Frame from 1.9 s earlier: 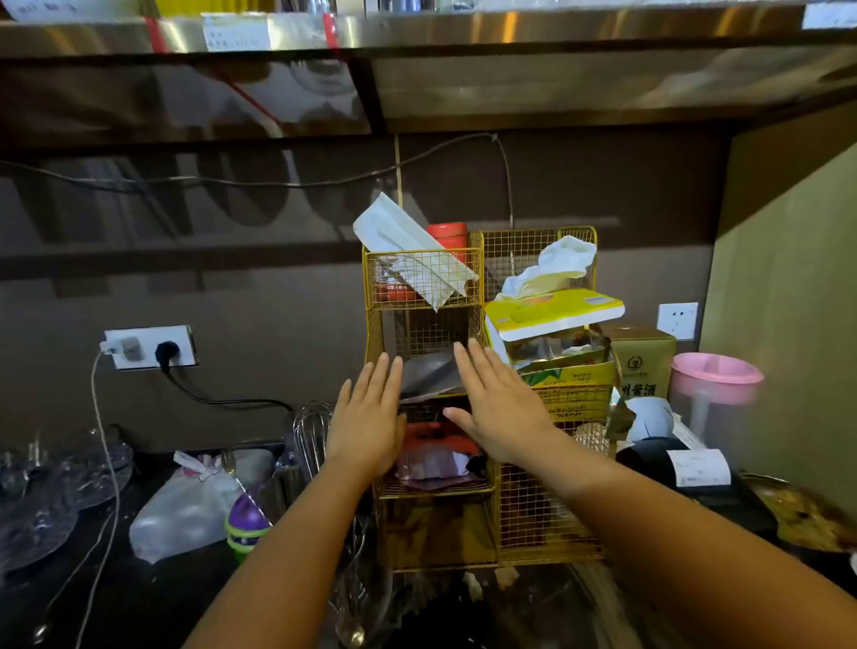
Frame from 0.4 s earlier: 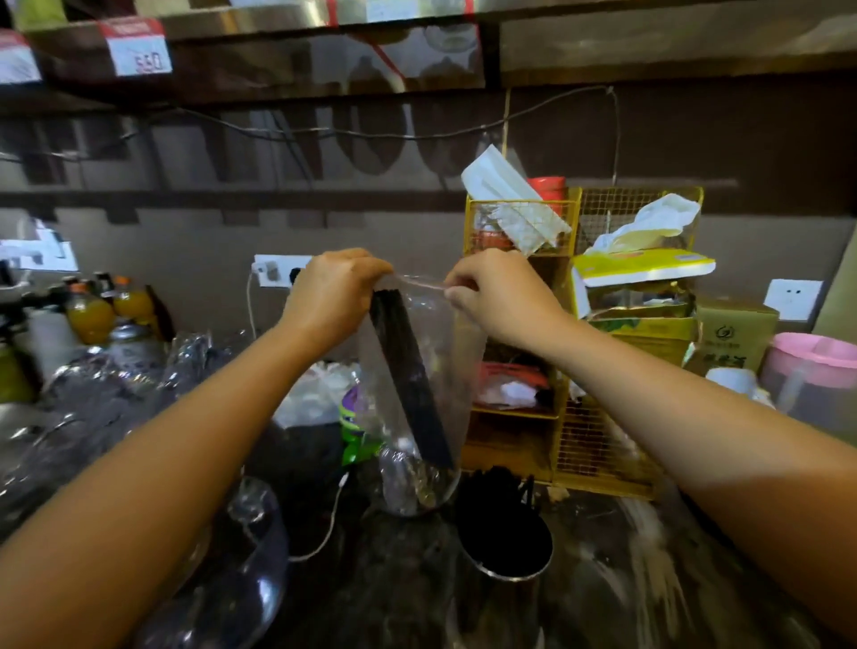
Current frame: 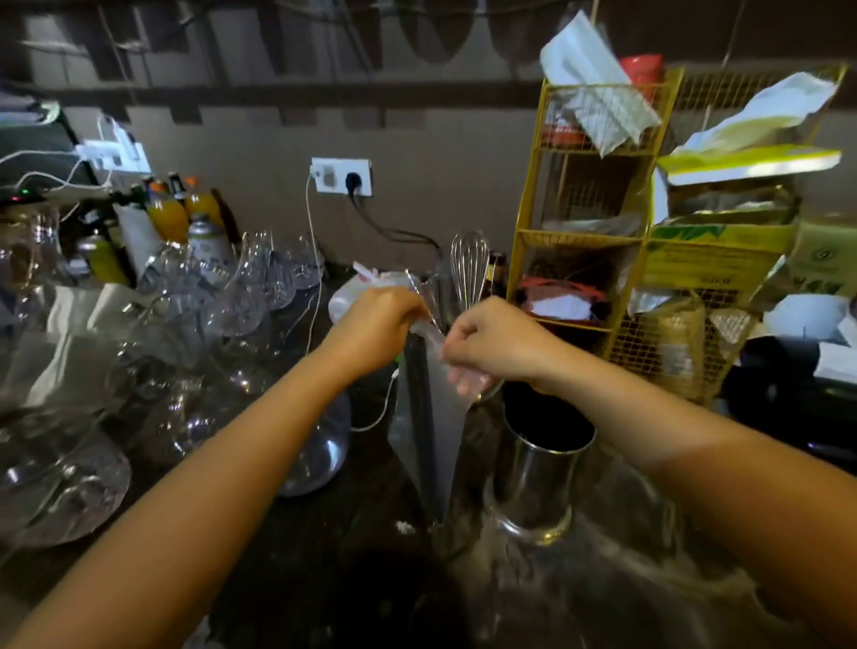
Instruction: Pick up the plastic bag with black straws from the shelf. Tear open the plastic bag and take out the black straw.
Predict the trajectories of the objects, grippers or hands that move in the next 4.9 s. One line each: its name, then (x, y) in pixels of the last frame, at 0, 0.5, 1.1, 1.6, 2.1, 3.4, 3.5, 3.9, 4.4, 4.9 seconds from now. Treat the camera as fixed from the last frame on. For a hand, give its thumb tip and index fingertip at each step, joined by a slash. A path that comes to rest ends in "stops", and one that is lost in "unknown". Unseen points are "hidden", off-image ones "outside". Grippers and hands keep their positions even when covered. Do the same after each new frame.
clear plastic zip bag: (428, 415) (435, 496) (437, 521) (447, 497) (450, 471) (451, 372) (450, 363) (535, 345) (560, 298) (575, 279)
bundle of black straws: (420, 415) hidden hidden hidden hidden (463, 365) (471, 358) (536, 341) (563, 296) (567, 288)
left hand: (406, 315)/(422, 315) (433, 427)/(440, 404) (455, 446)/(450, 488) (453, 424)/(459, 467) (453, 408)/(440, 438) (441, 312)/(455, 320) (466, 297)/(483, 306) (565, 300)/(584, 297) (538, 286)/(541, 298) (557, 305)/(565, 284)
right hand: (444, 354)/(447, 370) (431, 468)/(441, 482) (423, 485)/(430, 491) (417, 454)/(438, 462) (445, 417)/(443, 435) (517, 359)/(488, 363) (531, 325)/(481, 355) (538, 301)/(503, 312) (572, 317)/(556, 283) (568, 327)/(560, 279)

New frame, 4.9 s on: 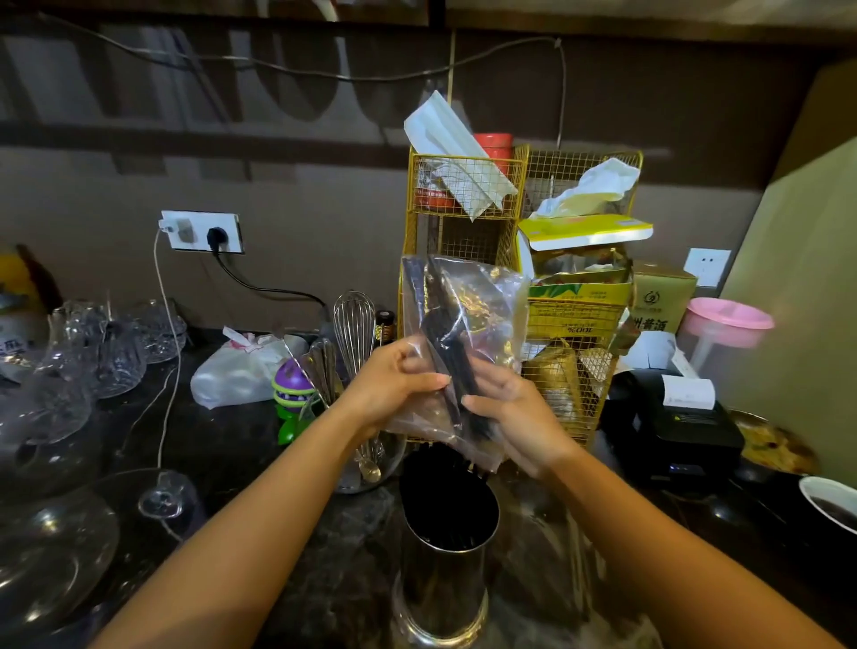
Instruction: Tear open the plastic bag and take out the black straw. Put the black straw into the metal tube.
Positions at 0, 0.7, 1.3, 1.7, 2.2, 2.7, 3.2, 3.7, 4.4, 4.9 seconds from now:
clear plastic zip bag: (459, 355) (459, 363) (424, 279) (322, 365) (279, 569) (283, 625) (306, 638) (315, 626) (318, 636) (318, 636)
bundle of black straws: (453, 361) (450, 468) hidden hidden hidden hidden hidden hidden hidden hidden
left hand: (445, 380)/(450, 360) (437, 403)/(443, 341) (382, 323)/(370, 285) (243, 361)/(208, 358) (222, 590)/(228, 597) outside (254, 648)/(240, 617) outside/(294, 617) (321, 610)/(325, 563) (456, 477)/(461, 420)
right hand: (459, 404)/(445, 353) (462, 396)/(450, 365) (455, 307)/(438, 297) (379, 331)/(352, 351) (297, 477)/(313, 458) (327, 508)/(317, 530) (313, 624)/(331, 521) outside/(346, 598) outside/(317, 579) (468, 473)/(481, 446)

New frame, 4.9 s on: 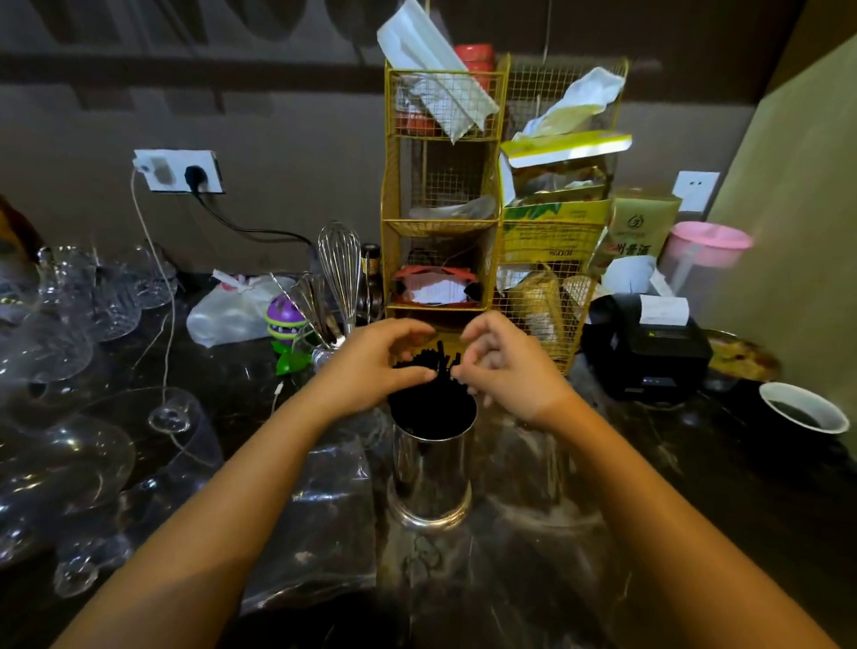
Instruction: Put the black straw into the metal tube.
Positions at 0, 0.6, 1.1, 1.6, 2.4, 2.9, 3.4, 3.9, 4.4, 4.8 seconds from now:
single black straw: hidden (446, 351) (439, 283) (412, 277) (488, 301) (462, 374) hidden hidden hidden hidden
left hand: (434, 373)/(438, 324) (456, 352)/(454, 348) (431, 229)/(425, 231) (338, 251)/(336, 251) (477, 359)/(474, 355) (461, 375)/(464, 372) (449, 345)/(457, 338) (456, 367)/(464, 346) (446, 363)/(450, 353) (457, 360)/(458, 353)
right hand: (444, 368)/(455, 341) (436, 366)/(442, 368) (446, 329)/(444, 340) (483, 303)/(483, 304) (496, 235)/(500, 224) (459, 364)/(458, 367) (473, 356)/(471, 342) (453, 380)/(458, 378) (443, 379)/(449, 373) (444, 369)/(450, 368)

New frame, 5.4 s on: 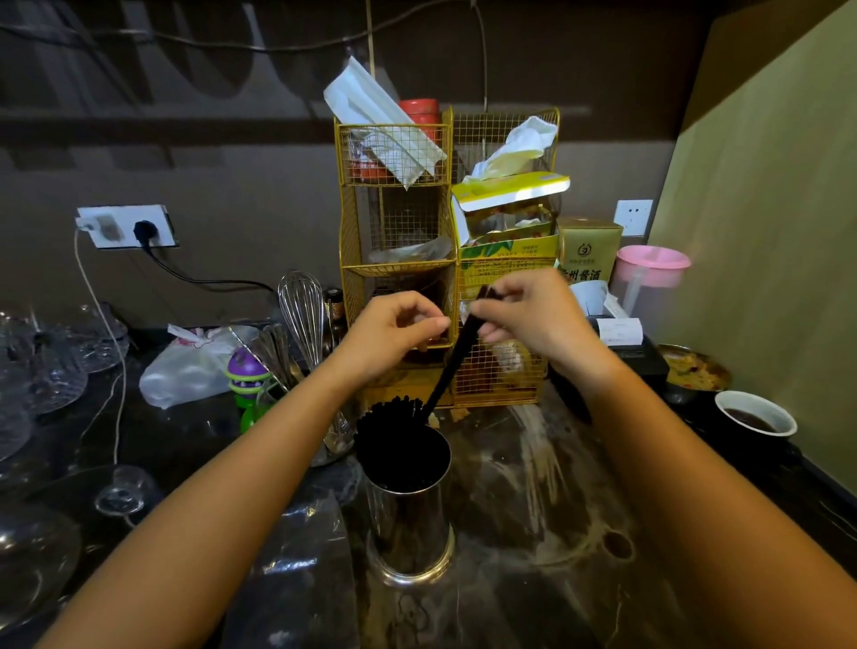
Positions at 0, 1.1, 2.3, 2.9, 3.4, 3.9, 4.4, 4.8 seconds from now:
small bunch of black straws: (458, 353) (426, 350) (415, 418) hidden hidden hidden hidden hidden
small bunch of black straws: hidden hidden hidden hidden hidden (432, 438) (439, 401) (473, 297)
left hand: (446, 319)/(448, 323) (432, 308)/(443, 302) (428, 432)/(434, 420) (426, 449)/(437, 418) (426, 468)/(432, 449) (433, 441)/(436, 432) (445, 364)/(443, 353) (409, 309)/(411, 337)
right hand: (468, 302)/(467, 305) (443, 404)/(457, 344) (424, 420)/(414, 402) (419, 449)/(413, 404) (417, 475)/(421, 456) (422, 451)/(423, 446) (427, 376)/(428, 377) (509, 243)/(508, 248)

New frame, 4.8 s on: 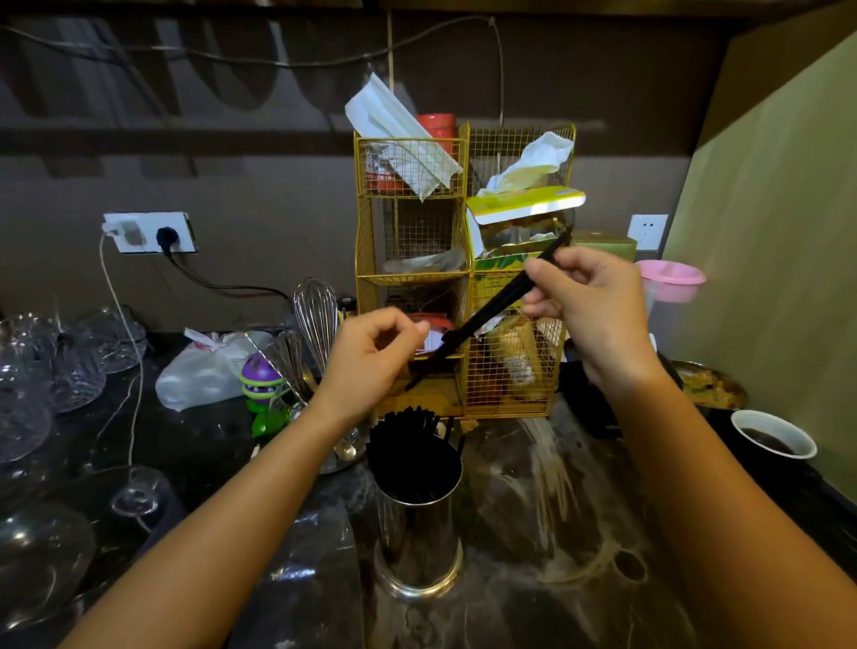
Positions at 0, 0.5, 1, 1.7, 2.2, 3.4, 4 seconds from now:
small bunch of black straws: (489, 310) (429, 311) (428, 323) (458, 444) (446, 388) hidden hidden
left hand: (426, 321)/(428, 349) (418, 295)/(427, 289) (432, 280)/(439, 274) (458, 424)/(465, 419) (456, 355)/(460, 346) (419, 417)/(404, 360) (262, 592)/(253, 524)
right hand: (526, 259)/(525, 264) (497, 354)/(498, 358) (456, 365)/(451, 375) (436, 383)/(423, 348) (437, 312)/(425, 284) (403, 425)/(423, 368) (285, 566)/(295, 482)

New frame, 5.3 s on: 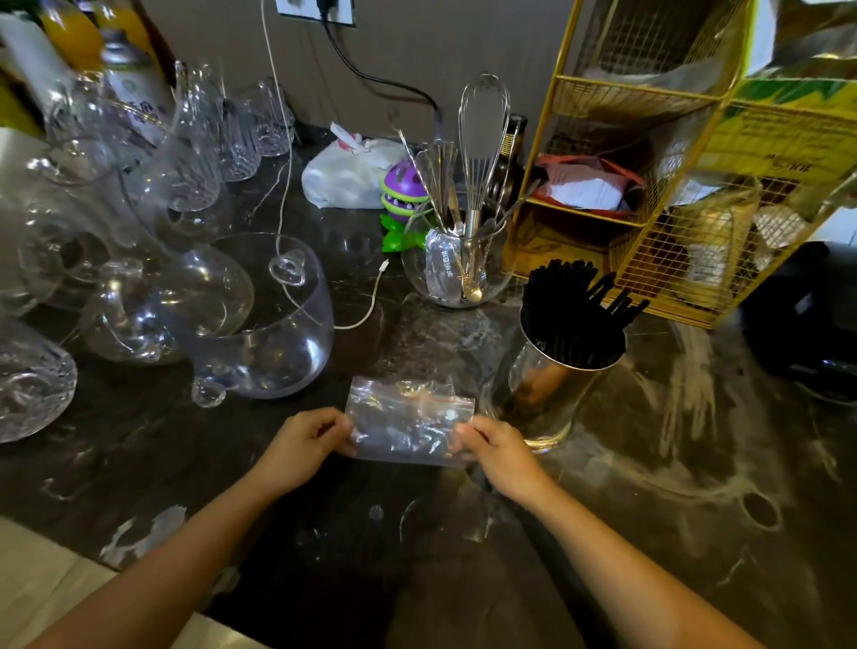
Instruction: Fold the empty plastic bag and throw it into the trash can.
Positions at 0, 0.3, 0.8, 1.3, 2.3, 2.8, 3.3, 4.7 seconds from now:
clear plastic zip bag: (408, 423) (407, 419) (411, 422) (412, 421) (405, 431) (406, 432) (462, 448) outside
left hand: (350, 421)/(356, 439) (355, 411)/(355, 422) (367, 446)/(388, 411) (404, 456)/(410, 401) (385, 410)/(376, 411) (384, 430)/(401, 404) (440, 442)/(443, 445) outside
right hand: (453, 424)/(450, 447) (452, 405)/(451, 427) (452, 412)/(452, 387) (411, 463)/(421, 403) (437, 421)/(446, 403) (434, 428)/(449, 416) (492, 453)/(500, 445) outside

